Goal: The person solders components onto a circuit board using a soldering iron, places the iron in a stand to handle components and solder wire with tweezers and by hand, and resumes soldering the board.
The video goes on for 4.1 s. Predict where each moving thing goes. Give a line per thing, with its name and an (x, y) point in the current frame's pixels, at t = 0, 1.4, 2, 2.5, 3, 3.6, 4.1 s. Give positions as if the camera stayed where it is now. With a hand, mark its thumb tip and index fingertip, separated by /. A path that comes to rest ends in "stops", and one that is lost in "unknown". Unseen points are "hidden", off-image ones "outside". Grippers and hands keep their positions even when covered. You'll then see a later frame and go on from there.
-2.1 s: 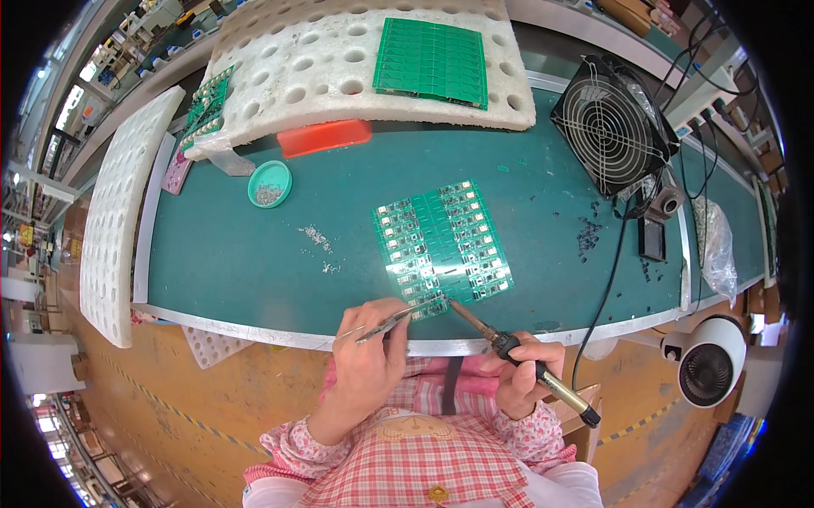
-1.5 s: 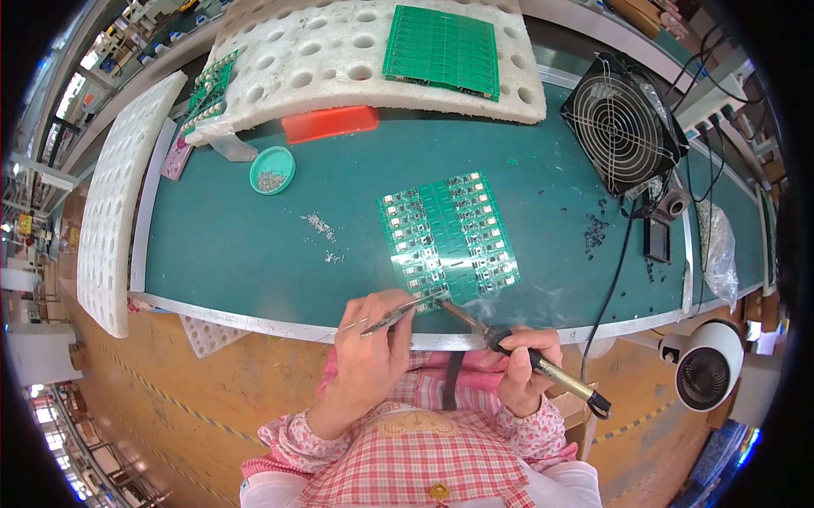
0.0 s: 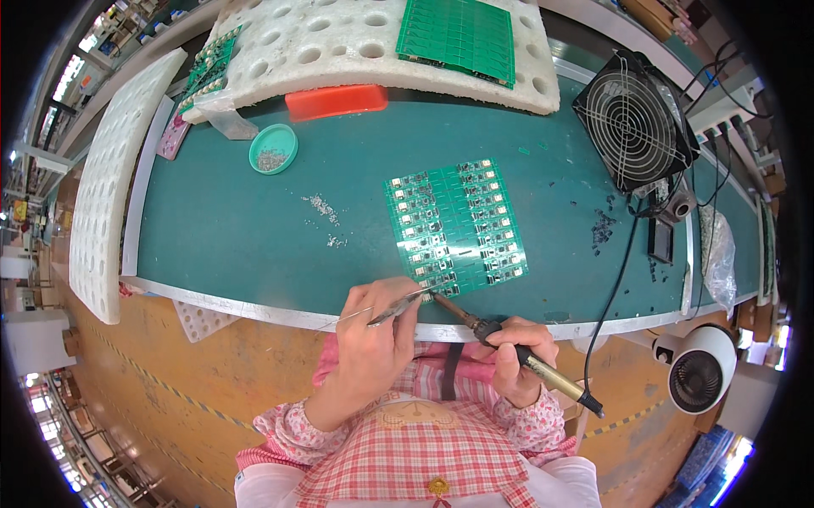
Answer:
soldering iron: (501, 339) (498, 279) (501, 283) (500, 285) (503, 292) (515, 328) (516, 328)
metal tweezers: (396, 309) (305, 269) (308, 264) (305, 264) (301, 268) (385, 314) hidden
thin solder wire: (362, 311) (296, 272) (300, 267) (299, 267) (297, 269) (354, 318) hidden
left hand: (412, 301)/(414, 289) (330, 262)/(324, 253) (334, 260)/(329, 254) (331, 257)/(325, 248) (330, 261)/(327, 252) (404, 307)/(406, 296) unknown
right hand: (490, 344)/(493, 338) (470, 299)/(482, 274) (474, 302)/(485, 284) (476, 303)/(485, 285) (476, 307)/(490, 291) (508, 344)/(512, 326) (510, 345)/(512, 329)

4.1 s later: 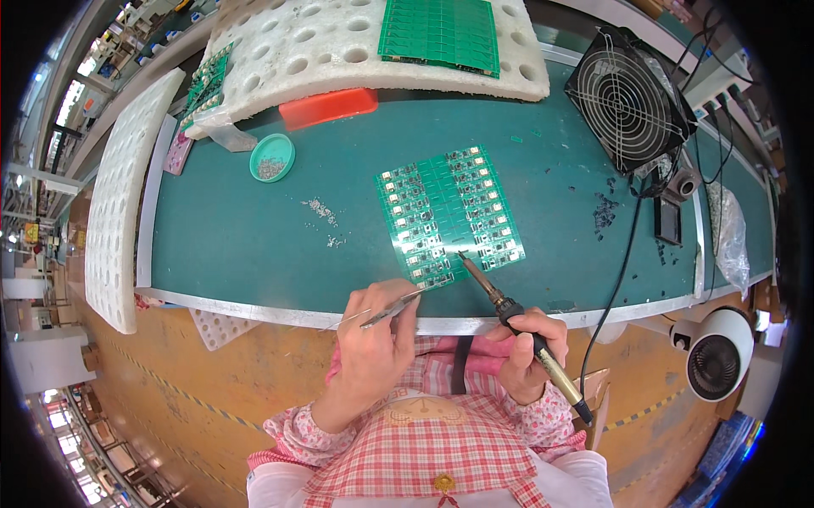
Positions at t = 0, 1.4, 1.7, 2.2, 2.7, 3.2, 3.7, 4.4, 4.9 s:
soldering iron: (518, 319) (500, 345) (492, 344) (485, 355) (603, 346) (731, 320) (692, 199) stops
metal tweezers: hidden (394, 309) (394, 311) (392, 309) (391, 308) (325, 294) (337, 291) stops
right hand: (512, 336)/(514, 320) (496, 355)/(496, 342) (485, 353)/(487, 341) (474, 360)/(477, 355) (623, 353)/(614, 341) (738, 321)/(732, 309) (692, 197)/(686, 187) (688, 322)/(680, 316) (679, 309)/(671, 303)

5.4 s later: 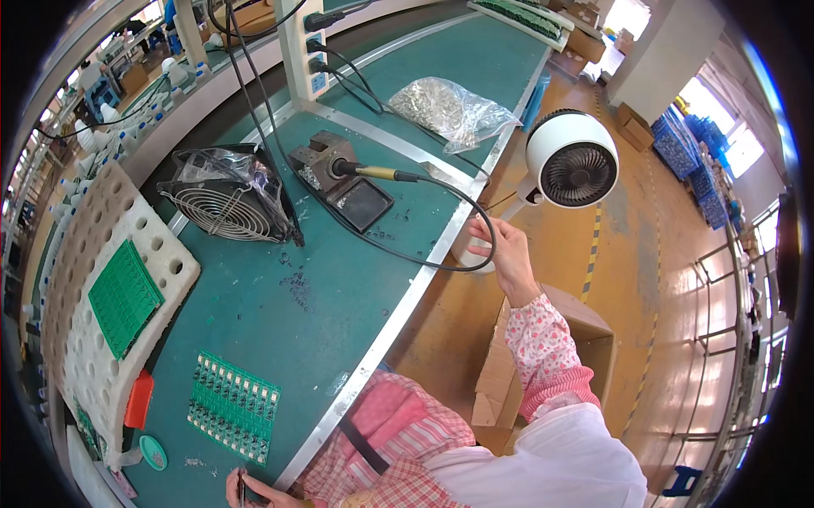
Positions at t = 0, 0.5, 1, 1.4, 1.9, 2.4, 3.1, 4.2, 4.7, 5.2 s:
metal tweezers: (242, 491) (257, 490) (285, 505) (283, 503) (279, 503) (277, 505) (303, 505) outside outside (284, 507)
thin solder wire: hidden (252, 494) (280, 503) (282, 490) (284, 486) (274, 480) (276, 502) (273, 483) (272, 482) (260, 488)
small metal connector component: hidden hidden hidden (292, 481) (294, 482) (282, 462) hidden (279, 466) (286, 459) (280, 455)
left hand: (241, 475)/(235, 476) (266, 480)/(250, 477) (300, 485)/(286, 480) (304, 486)/(297, 479) (302, 486)/(297, 479) (286, 472)/(276, 462) (292, 468)/(259, 463) (282, 472)/(267, 464) (281, 478)/(275, 472) (272, 470)/(267, 459)
right hand: (482, 218)/(473, 222) (405, 369)/(402, 365) (307, 460)/(293, 465) (305, 478)/(294, 481) (302, 477)/(286, 477) (288, 460)/(273, 457) (287, 451)/(273, 447) (287, 464)/(267, 455) (291, 464)/(287, 452) (283, 458)/(282, 451)

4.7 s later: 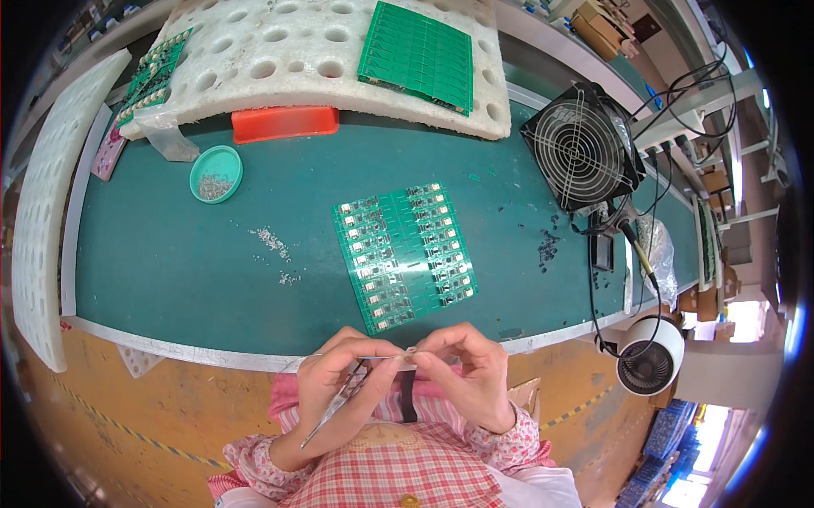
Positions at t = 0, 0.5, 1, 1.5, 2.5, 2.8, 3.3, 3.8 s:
metal tweezers: (340, 399) (338, 388) (339, 391) (337, 396) (346, 399) (342, 402) (355, 404) (341, 403)
thin solder wire: (373, 358) (331, 346) (343, 346) (336, 351) (336, 355) (340, 374) (332, 352) (318, 357)
small metal connector component: (410, 351) (408, 342) (398, 358) (395, 357) (397, 350) (401, 352) (406, 346) (407, 323)
left hand: (393, 364)/(395, 353) (386, 347)/(396, 333) (388, 357)/(393, 343) (382, 358)/(385, 350) (385, 358)/(385, 350) (381, 354)/(384, 347) (391, 357)/(398, 342) (372, 350)/(375, 339)
right hand: (413, 359)/(417, 345) (413, 348)/(414, 339) (402, 366)/(405, 351) (400, 368)/(399, 348) (406, 361)/(412, 337) (405, 361)/(411, 344) (411, 354)/(425, 332) (411, 333)/(422, 321)

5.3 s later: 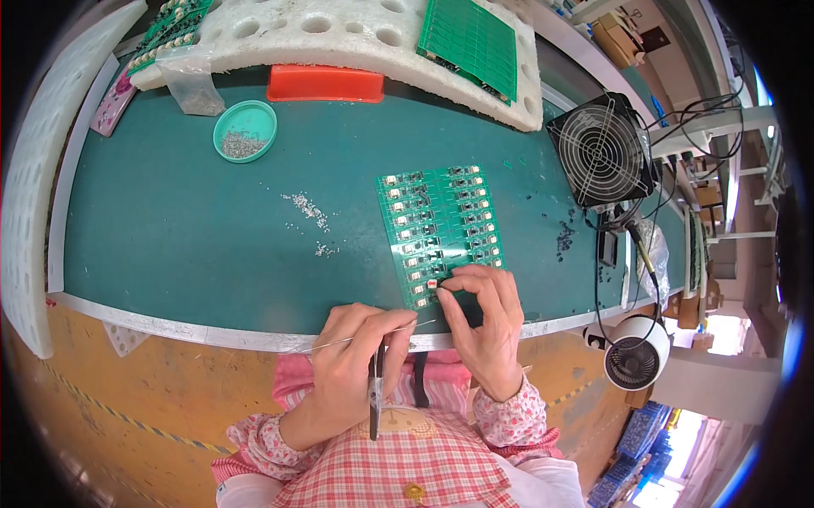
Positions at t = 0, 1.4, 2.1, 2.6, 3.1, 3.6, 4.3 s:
soldering iron: (636, 235) (636, 235) (636, 235) (636, 235) (639, 247) (588, 306) (518, 270)
metal tweezers: hidden (351, 357) (345, 366) (333, 337) (318, 297) (319, 274) (272, 302)
thin solder wire: hidden (340, 308) (317, 303) (298, 299) (315, 278) (294, 272) (269, 297)
right hand: (442, 295)/(450, 285) (454, 323)/(455, 294) (371, 373)/(378, 357) (644, 274)/(632, 260) (649, 252)/(636, 237) (553, 316)/(561, 301) (460, 303)/(503, 261)

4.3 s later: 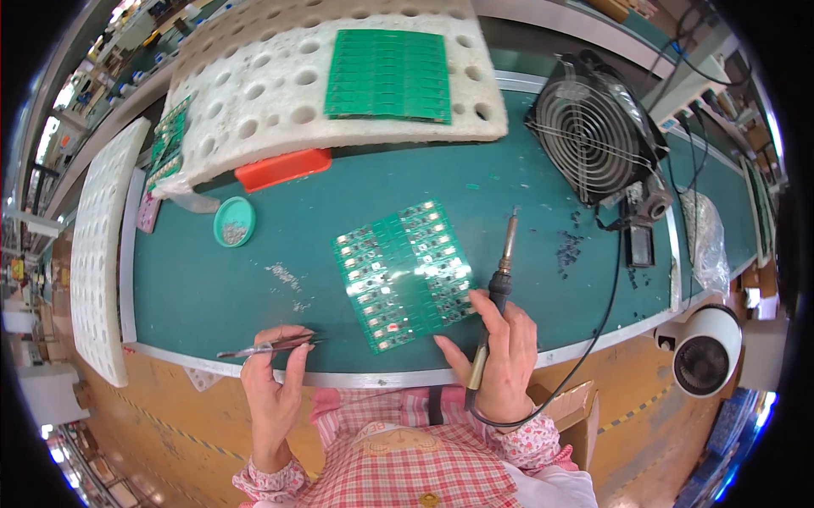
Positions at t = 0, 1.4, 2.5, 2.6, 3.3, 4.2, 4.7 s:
soldering iron: (496, 302) (482, 330) (375, 369) (373, 368) (361, 370) (405, 383) (391, 379)
metal tweezers: (267, 347) (223, 304) stops
thin solder wire: (271, 343) (352, 367) (324, 339) (324, 339) (327, 340) (330, 345) (335, 342)
green circuit board panel with components: (406, 274) (429, 277) stops
left hand: (298, 348)/(294, 332) (397, 368)/(383, 372) (374, 326)/(362, 327) (376, 327)/(365, 323) (374, 324)/(363, 328) (383, 332)/(370, 340) (383, 328)/(371, 333)
right hand: (446, 340)/(473, 296) (463, 361)/(466, 338) (428, 358)/(444, 349) (422, 358)/(440, 349) (401, 359)/(408, 355) (436, 373)/(448, 366) (417, 365)/(423, 361)

